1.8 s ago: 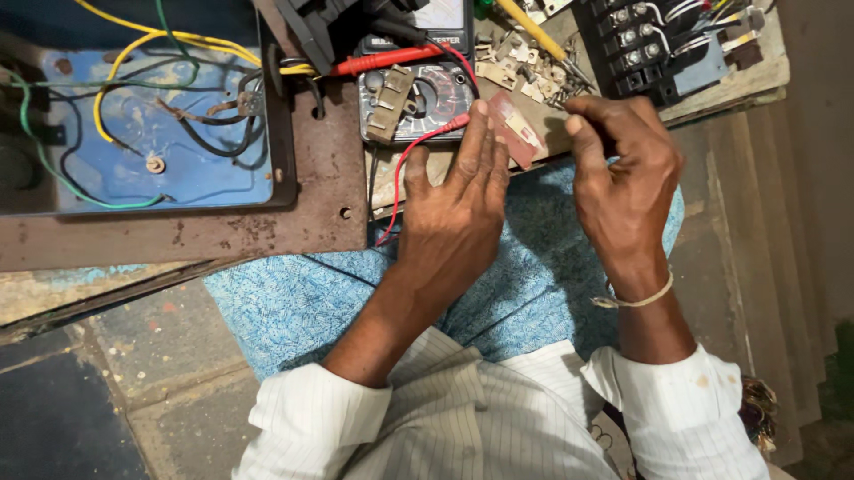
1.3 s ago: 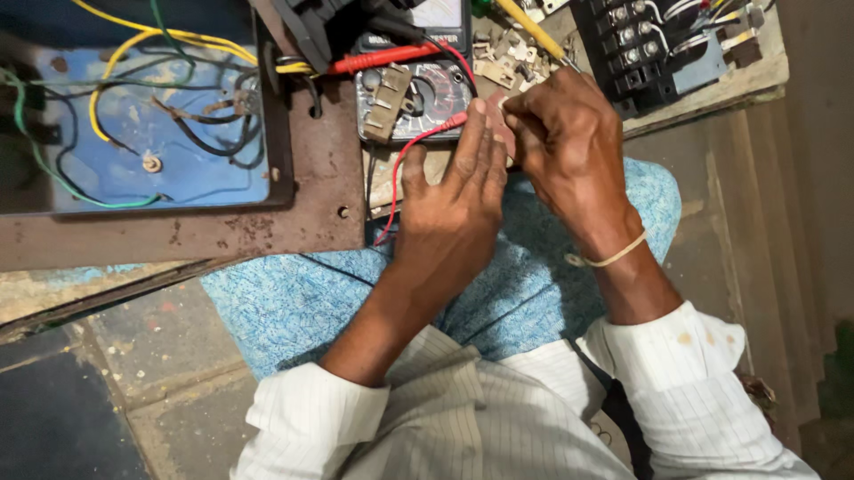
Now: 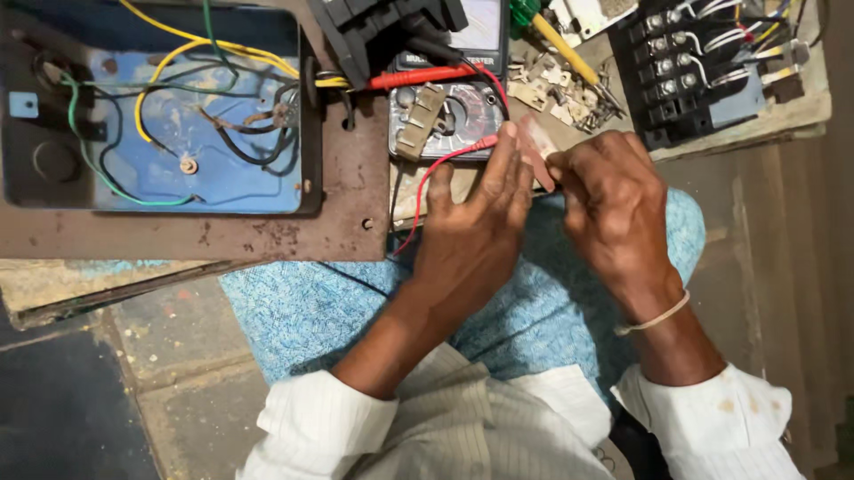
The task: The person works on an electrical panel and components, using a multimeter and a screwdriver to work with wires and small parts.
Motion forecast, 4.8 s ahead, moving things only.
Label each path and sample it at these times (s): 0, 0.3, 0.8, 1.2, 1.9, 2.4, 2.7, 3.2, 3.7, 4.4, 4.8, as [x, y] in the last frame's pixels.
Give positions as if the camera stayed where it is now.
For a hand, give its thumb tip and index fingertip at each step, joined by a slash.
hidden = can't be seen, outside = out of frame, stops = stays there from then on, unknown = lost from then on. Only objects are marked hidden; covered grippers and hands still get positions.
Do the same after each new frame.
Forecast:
small metal contact strip: [550, 157] [548, 157] [546, 158] [544, 153] [539, 144] [592, 122] hidden hidden hidden hidden hidden
small metal contact strip: hidden hidden hidden hidden hidden hidden hidden [556, 104] [539, 148] stops
right hand: [569, 172]/[559, 160] [559, 161]/[555, 155] [559, 166]/[555, 158] [563, 169]/[554, 157] [550, 162]/[557, 149] [601, 129]/[608, 118] [540, 98]/[549, 83] [573, 101]/[578, 104] [551, 146]/[553, 141] [560, 155]/[554, 142] [556, 162]/[549, 147]

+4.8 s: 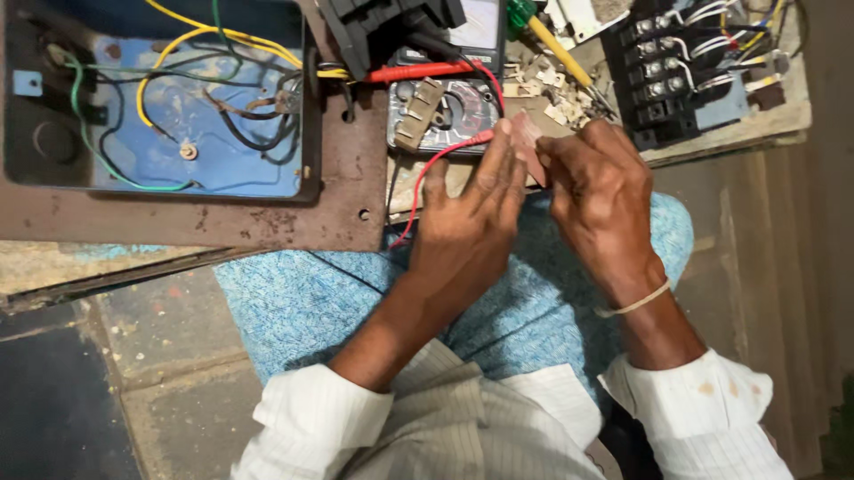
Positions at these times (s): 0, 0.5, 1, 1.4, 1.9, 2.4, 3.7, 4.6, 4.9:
right hand: [552, 157]/[545, 142] [531, 138]/[531, 124] [526, 127]/[526, 117] [529, 129]/[531, 118] [543, 154]/[539, 143] [557, 166]/[552, 151] [566, 155]/[570, 147] [553, 155]/[545, 142] [548, 149]/[543, 143]

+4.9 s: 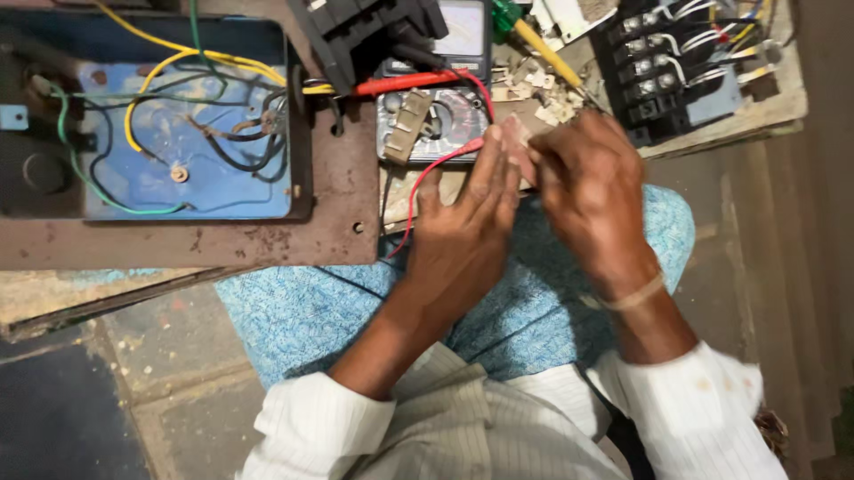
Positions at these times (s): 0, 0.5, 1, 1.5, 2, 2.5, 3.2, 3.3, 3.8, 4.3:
small metal contact strip: [535, 147] [540, 148] [533, 140] [527, 132] [520, 124] [601, 121] hidden hidden hidden hidden
reddish sandpaper piece: [519, 147] [525, 143] [521, 135] [516, 133] [512, 131] [528, 143] [508, 122] [509, 121] [519, 134] [511, 129]
right hand: [544, 150]/[539, 144] [556, 163]/[551, 152] [541, 136]/[541, 131] [526, 117]/[522, 112] [530, 139]/[533, 116] [617, 126]/[614, 120] [521, 88]/[523, 70] [523, 87]/[523, 69] [567, 81]/[574, 77] [527, 139]/[533, 123]

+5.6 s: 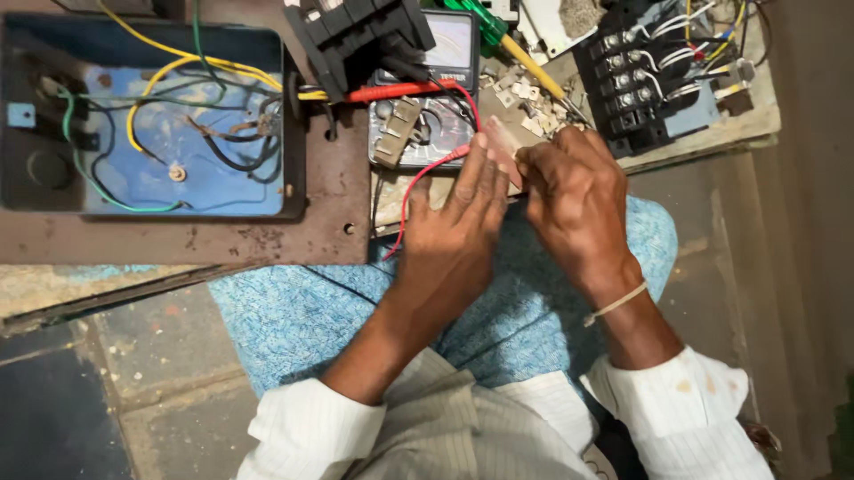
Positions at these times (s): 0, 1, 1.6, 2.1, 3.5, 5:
small metal contact strip: [520, 157] [530, 155] [523, 152] [511, 140] [531, 163] hidden
reddish sandpaper piece: [503, 149] [513, 153] [508, 149] hidden [518, 163] hidden
left hand: [484, 219]/[497, 168] [490, 222]/[503, 169] [490, 227]/[519, 172] [495, 224]/[516, 176] [490, 228]/[515, 184] [494, 228]/[511, 198]
right hand: [532, 165]/[526, 160] [540, 164]/[548, 145] [536, 166]/[538, 152] [524, 142]/[523, 149] [547, 166]/[541, 160] [518, 142]/[510, 131]

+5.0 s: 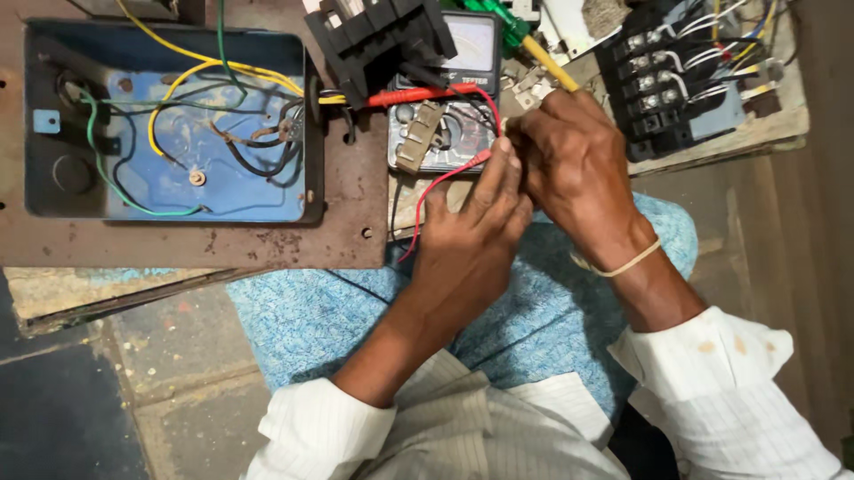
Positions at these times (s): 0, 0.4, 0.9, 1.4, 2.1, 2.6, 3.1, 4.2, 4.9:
small metal contact strip: hidden [529, 144] [542, 153] [521, 141] [550, 163] [527, 144] [512, 130] [598, 133] hidden
left hand: [505, 225]/[522, 195] [501, 223]/[530, 173] [499, 223]/[524, 174] [492, 224]/[523, 175] [499, 231]/[524, 183] [497, 229]/[525, 177] [501, 233]/[516, 197] [494, 218]/[525, 176] [493, 223]/[522, 182]
right hand: [531, 137]/[524, 126] [541, 158]/[548, 141] [588, 156]/[590, 144] [532, 134]/[533, 140] [565, 166]/[561, 165] [543, 154]/[542, 150] [530, 141]/[528, 141] [609, 146]/[620, 138] [509, 94]/[506, 63]

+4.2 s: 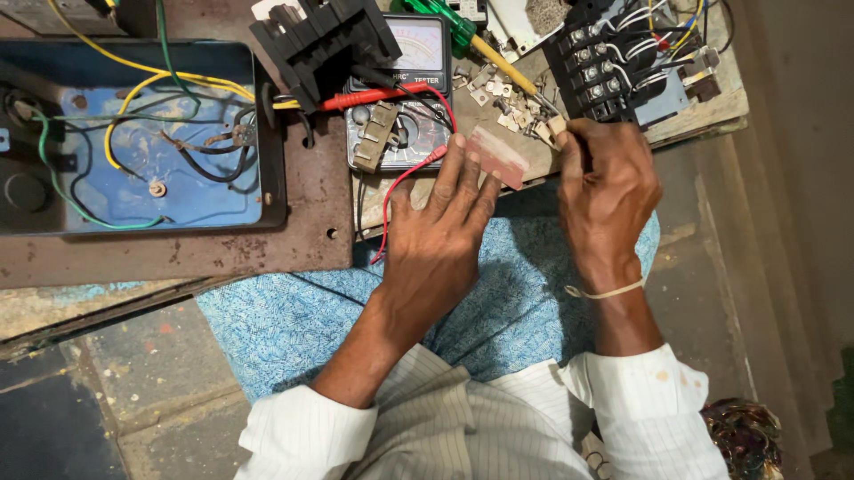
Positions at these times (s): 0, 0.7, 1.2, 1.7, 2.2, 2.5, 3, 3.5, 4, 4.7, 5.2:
small metal contact strip: hidden hidden hidden [505, 152] [480, 134] [507, 157] [490, 147] [473, 137] [474, 138] [476, 140] [488, 139]
right hand: [568, 138]/[577, 129] [468, 99]/[461, 70] [495, 106]/[518, 109] [528, 149]/[530, 134] [497, 131]/[490, 132] [521, 155]/[514, 152] [506, 152]/[498, 144] [500, 150]/[496, 146] [511, 158]/[510, 149] [496, 151]/[491, 147] [495, 139]/[498, 136]

